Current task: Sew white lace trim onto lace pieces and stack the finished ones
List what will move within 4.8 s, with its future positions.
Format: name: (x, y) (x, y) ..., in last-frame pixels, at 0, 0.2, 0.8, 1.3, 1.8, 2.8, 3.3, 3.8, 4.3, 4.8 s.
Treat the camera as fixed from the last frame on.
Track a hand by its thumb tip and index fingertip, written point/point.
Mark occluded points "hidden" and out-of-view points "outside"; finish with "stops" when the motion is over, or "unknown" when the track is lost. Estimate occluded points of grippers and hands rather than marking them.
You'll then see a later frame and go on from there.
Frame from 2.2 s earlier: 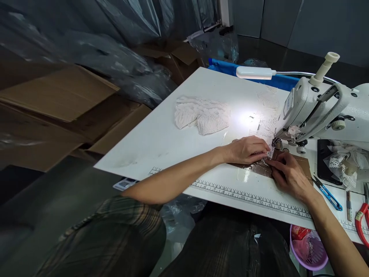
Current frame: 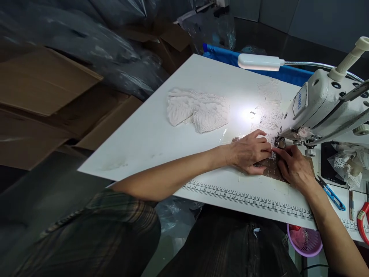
white lace piece: (271, 142) (271, 140) (270, 134) (270, 129) (271, 124) (267, 133) (267, 133) (267, 133) (274, 127) (275, 126)
white lace piece: hidden hidden hidden hidden hidden (214, 117) (250, 161) (265, 193) (268, 160) (271, 163)
left hand: (265, 167)/(266, 159) (265, 166)/(267, 156) (267, 165)/(268, 149) (269, 164)/(270, 144) (271, 158)/(274, 137) (215, 112)/(211, 116) (249, 160)/(247, 164) (277, 183)/(274, 156) (269, 131)/(272, 130) (267, 133)/(273, 128)
right hand: (280, 158)/(271, 148) (280, 158)/(272, 147) (280, 158)/(272, 147) (294, 144)/(286, 152) (283, 158)/(283, 145) (282, 159)/(283, 148) (273, 172)/(275, 149) (268, 205)/(265, 203) (283, 162)/(285, 163) (291, 163)/(292, 158)

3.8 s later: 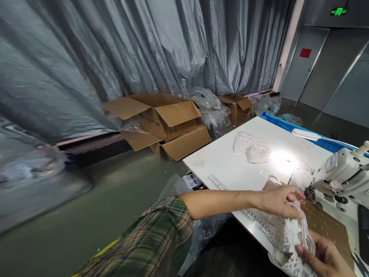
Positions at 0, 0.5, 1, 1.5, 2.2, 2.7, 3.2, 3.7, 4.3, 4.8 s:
white lace piece: (301, 178) (307, 176) (309, 176) (308, 172) stops
white lace piece: (293, 235) (297, 206) (300, 211) (293, 205) (291, 203) stops
left hand: (308, 224)/(306, 201) (301, 179)/(304, 179) (300, 180)/(305, 177) (299, 207)/(297, 190) (291, 195)/(291, 183) (290, 196)/(290, 182) (289, 195)/(290, 184) (291, 196)/(291, 183) (289, 190)/(291, 181) (290, 185)/(291, 178)
right hand: (296, 247)/(290, 252) (314, 213)/(315, 217) (323, 217)/(324, 216) (309, 204)/(305, 202) (308, 213)/(300, 200) (311, 214)/(302, 198) (309, 217)/(299, 202) (307, 222)/(295, 210) stops

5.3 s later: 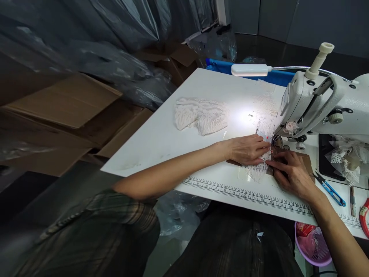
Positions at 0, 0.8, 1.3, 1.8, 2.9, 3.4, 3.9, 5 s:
white lace piece: (258, 160) (261, 156) (263, 153) (265, 152) (266, 148) (263, 143) (268, 145) (268, 146)
left hand: (263, 161)/(268, 156) (268, 154)/(270, 145) (268, 154)/(271, 146) (268, 152)/(269, 149) (270, 148)/(270, 141) (266, 128)/(270, 125) (265, 158)/(263, 158) (268, 158)/(265, 159)
right hand: (275, 168)/(264, 161) (274, 162)/(266, 154) (274, 161)/(266, 155) (275, 161)/(268, 154) (274, 158)/(270, 146) (286, 159)/(284, 145) (285, 158)/(279, 149) (281, 158)/(273, 153)

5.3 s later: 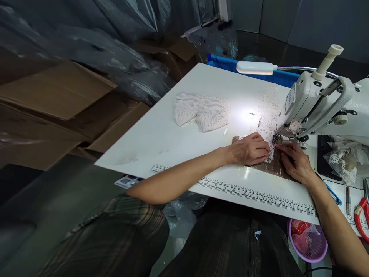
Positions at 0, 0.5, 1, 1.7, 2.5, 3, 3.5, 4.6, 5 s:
white lace piece: (269, 145) (268, 146) (269, 146) (267, 140) (267, 132) (266, 127) stops
white lace piece: hidden hidden hidden hidden hidden hidden hidden (214, 118) (242, 128)
left hand: (267, 156)/(265, 158) (267, 157)/(262, 159) (266, 159)/(263, 162) (265, 165)/(263, 159) (266, 160)/(268, 150) (267, 158)/(270, 145) (268, 158)/(272, 141) (222, 117)/(215, 116) (240, 137)/(237, 141)
right hand: (282, 153)/(273, 146) (279, 155)/(270, 148) (278, 158)/(269, 152) (277, 156)/(269, 148) (278, 157)/(270, 148) (281, 153)/(275, 146) (281, 152)/(280, 143) (281, 156)/(280, 148) (281, 155)/(279, 147)

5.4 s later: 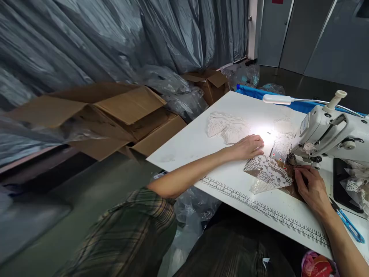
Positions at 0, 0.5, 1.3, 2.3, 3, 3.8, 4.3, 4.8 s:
white lace piece: (267, 172) (268, 183) (286, 179) (269, 171) (268, 171) (268, 171) (270, 174) (275, 171)
left hand: (263, 150)/(260, 150) (277, 180)/(273, 179) (274, 181)/(276, 175) (269, 165)/(268, 153) (268, 164)/(267, 152) (269, 161)/(268, 151) (277, 174)/(281, 170) (282, 171)/(285, 165)
right hand: (295, 171)/(291, 169) (279, 188)/(273, 171) (297, 175)/(310, 180) (284, 175)/(279, 166) (295, 170)/(288, 164) (285, 184)/(275, 176) (285, 183)/(274, 175) (288, 180)/(278, 170)

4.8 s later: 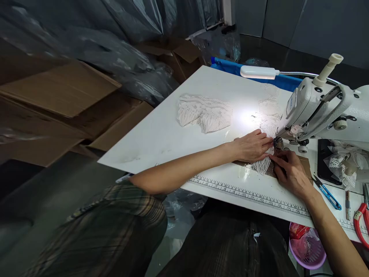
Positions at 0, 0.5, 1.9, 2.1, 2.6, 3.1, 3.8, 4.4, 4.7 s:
white lace piece: (262, 157) (263, 155) (265, 155) (266, 152) (267, 151) (265, 146) (268, 148) stops
left hand: (269, 156)/(273, 149) (267, 155)/(271, 148) (269, 155)/(268, 153) (269, 154)/(269, 150) (270, 151)/(271, 145) (269, 136)/(271, 129) (266, 159)/(268, 156) (270, 158)/(269, 155) (269, 150)/(269, 153)
right hand: (276, 165)/(265, 156) (275, 164)/(267, 155) (276, 163)/(268, 155) (276, 164)/(269, 154) (276, 159)/(272, 148) (278, 161)/(271, 150) (286, 153)/(278, 148) (273, 158)/(270, 158) (275, 162)/(267, 154)

